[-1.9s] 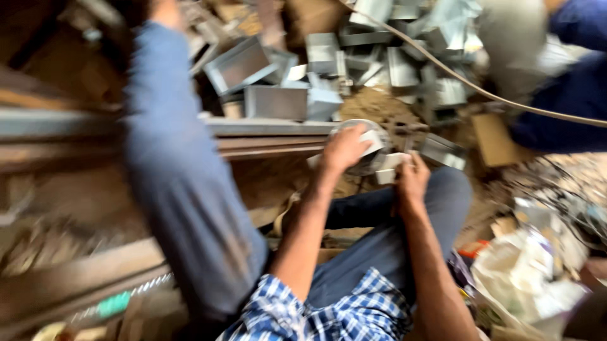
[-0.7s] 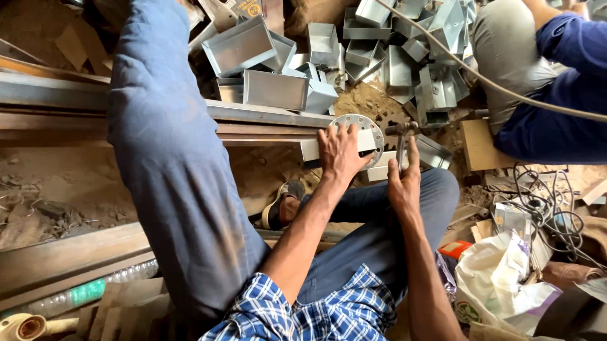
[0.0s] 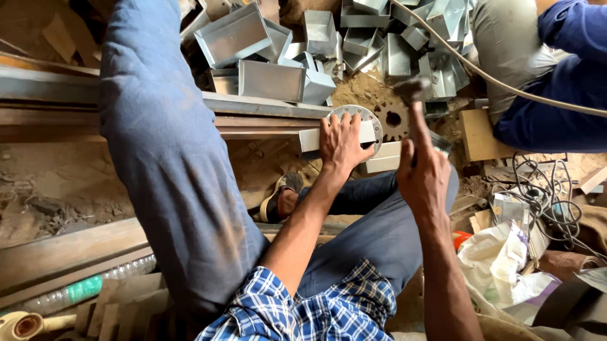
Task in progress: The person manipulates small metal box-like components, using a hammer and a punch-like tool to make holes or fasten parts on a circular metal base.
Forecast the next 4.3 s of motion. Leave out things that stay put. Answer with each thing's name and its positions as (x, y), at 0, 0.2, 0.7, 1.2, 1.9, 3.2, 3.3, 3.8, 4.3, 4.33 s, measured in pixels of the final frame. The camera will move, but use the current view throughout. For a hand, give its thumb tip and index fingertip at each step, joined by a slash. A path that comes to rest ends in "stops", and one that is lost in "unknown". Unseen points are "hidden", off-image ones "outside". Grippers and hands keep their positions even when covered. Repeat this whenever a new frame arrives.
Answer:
small metal hammer: (415, 106) (391, 122) (388, 123) (379, 133) (414, 113) (384, 113) (381, 114) (368, 121) (375, 107) (375, 109)
open rectangular sheet-metal box: (336, 138) (336, 139) (334, 140) (333, 143) (333, 145) (317, 144) (317, 144) (321, 136) (344, 124) (346, 127)
left hand: (371, 148)/(354, 119) (371, 148)/(354, 121) (370, 147)/(353, 118) (372, 153)/(355, 124) (370, 152)/(355, 126) (375, 140)/(369, 117) (374, 139)/(368, 117) (381, 138)/(369, 125) (391, 111)/(365, 111) (392, 107)/(363, 113)
right hand: (403, 144)/(411, 111) (395, 146)/(411, 114) (393, 145)/(410, 111) (385, 158)/(397, 123) (402, 154)/(413, 117) (380, 131)/(388, 108) (379, 134)/(388, 109) (374, 150)/(393, 116) (362, 132)/(363, 107) (367, 126)/(367, 105)

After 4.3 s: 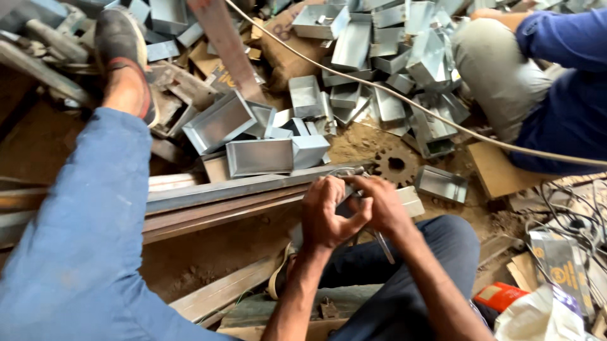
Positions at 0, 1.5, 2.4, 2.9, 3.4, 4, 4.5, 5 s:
small metal hammer: (357, 184) (342, 167) stops
open rectangular sheet-metal box: (321, 223) (365, 134) stops
left hand: (366, 194)/(339, 200) (374, 204)/(364, 218) (367, 206)/(371, 202) (371, 199)/(370, 205) (370, 200)/(353, 219) (361, 216)/(353, 212) (364, 209)/(390, 174) (360, 243)/(371, 166)
right hand: (353, 201)/(348, 179) (371, 228)/(335, 204) (366, 224)/(333, 207) (368, 215)/(331, 201) (345, 217)/(327, 189) (334, 211)/(324, 192) (440, 130)/(355, 93) (379, 120)/(316, 103)

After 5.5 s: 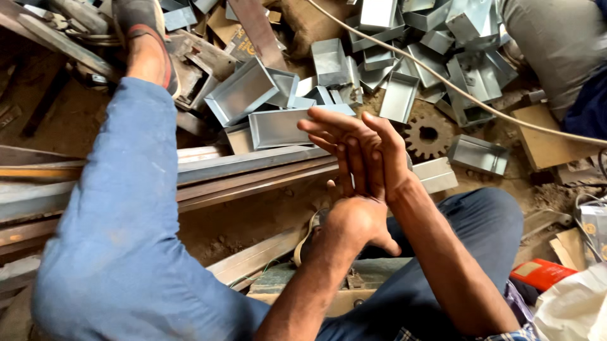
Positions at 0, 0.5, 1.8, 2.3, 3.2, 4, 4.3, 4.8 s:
left hand: (399, 254)/(372, 169) (399, 254)/(372, 157) (402, 255)/(394, 165) (391, 204)/(379, 174) (363, 215)/(334, 221) (358, 212)/(339, 215) stops
right hand: (365, 113)/(311, 110) (375, 130)/(338, 149) (387, 137)/(377, 145) (408, 139)/(365, 124) (361, 204)/(368, 194) (352, 214)/(352, 200) (353, 213)/(353, 202) (353, 213)/(355, 204)

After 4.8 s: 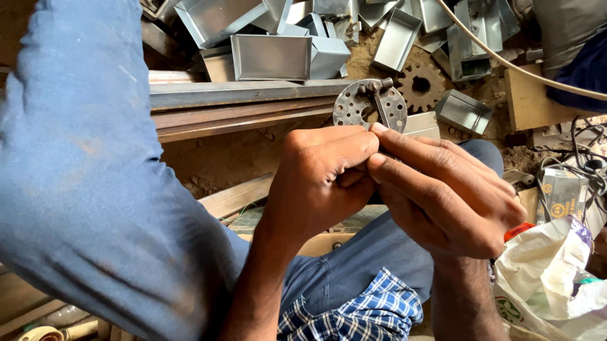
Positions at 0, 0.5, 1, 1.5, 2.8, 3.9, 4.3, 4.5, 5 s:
left hand: (374, 165)/(353, 164) (380, 164)/(367, 158) (379, 166)/(365, 164) (380, 166)/(369, 162) (383, 174)/(367, 176) (400, 195)/(359, 198) (392, 182)/(375, 180) (384, 182)/(375, 176) (383, 178)/(379, 174)
right hand: (373, 159)/(379, 147) (375, 159)/(378, 148) (380, 160)/(399, 155) (374, 160)/(384, 149) (370, 164)/(378, 149) (399, 182)/(415, 160) (380, 181)/(403, 165) (376, 180)/(403, 163) (385, 173)/(403, 160)

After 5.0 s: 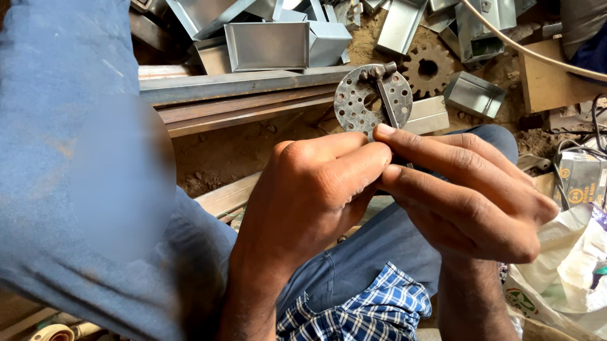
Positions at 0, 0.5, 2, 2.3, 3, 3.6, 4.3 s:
small metal hammer: (385, 97) (385, 97) (385, 97) (385, 97) (385, 97) (385, 97) (404, 96)
open rectangular sheet-metal box: (267, 45) (267, 45) (267, 45) (267, 45) (267, 45) (267, 45) (290, 35)
left hand: (380, 172)/(374, 168) (400, 195)/(351, 197) (349, 139)/(372, 84) (361, 160)/(363, 89) (365, 213)/(340, 123) (309, 56)/(306, 13) (279, 35)/(280, 37)
right hand: (379, 167)/(398, 153) (385, 187)/(412, 164) (333, 117)/(331, 98) (331, 124)/(327, 122) (317, 141)/(328, 146) (384, 126)/(417, 96) (381, 134)/(415, 102)

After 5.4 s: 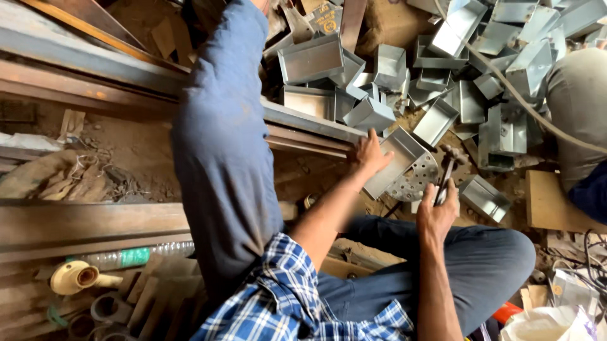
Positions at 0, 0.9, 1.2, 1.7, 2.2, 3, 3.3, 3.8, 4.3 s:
small metal hammer: (447, 174) (427, 162) (426, 161) (429, 161) (429, 162) (421, 161) stops
left hand: (390, 153)/(371, 126) (381, 155)/(381, 157) (383, 157)/(380, 156) (385, 154)/(385, 135) (382, 159)/(377, 128) (384, 159)/(381, 151) stops
right hand: (432, 188)/(449, 182) (425, 188)/(435, 165) (422, 189)/(431, 164) (416, 185)/(433, 163) (417, 186)/(434, 164) (413, 185)/(425, 165) stops

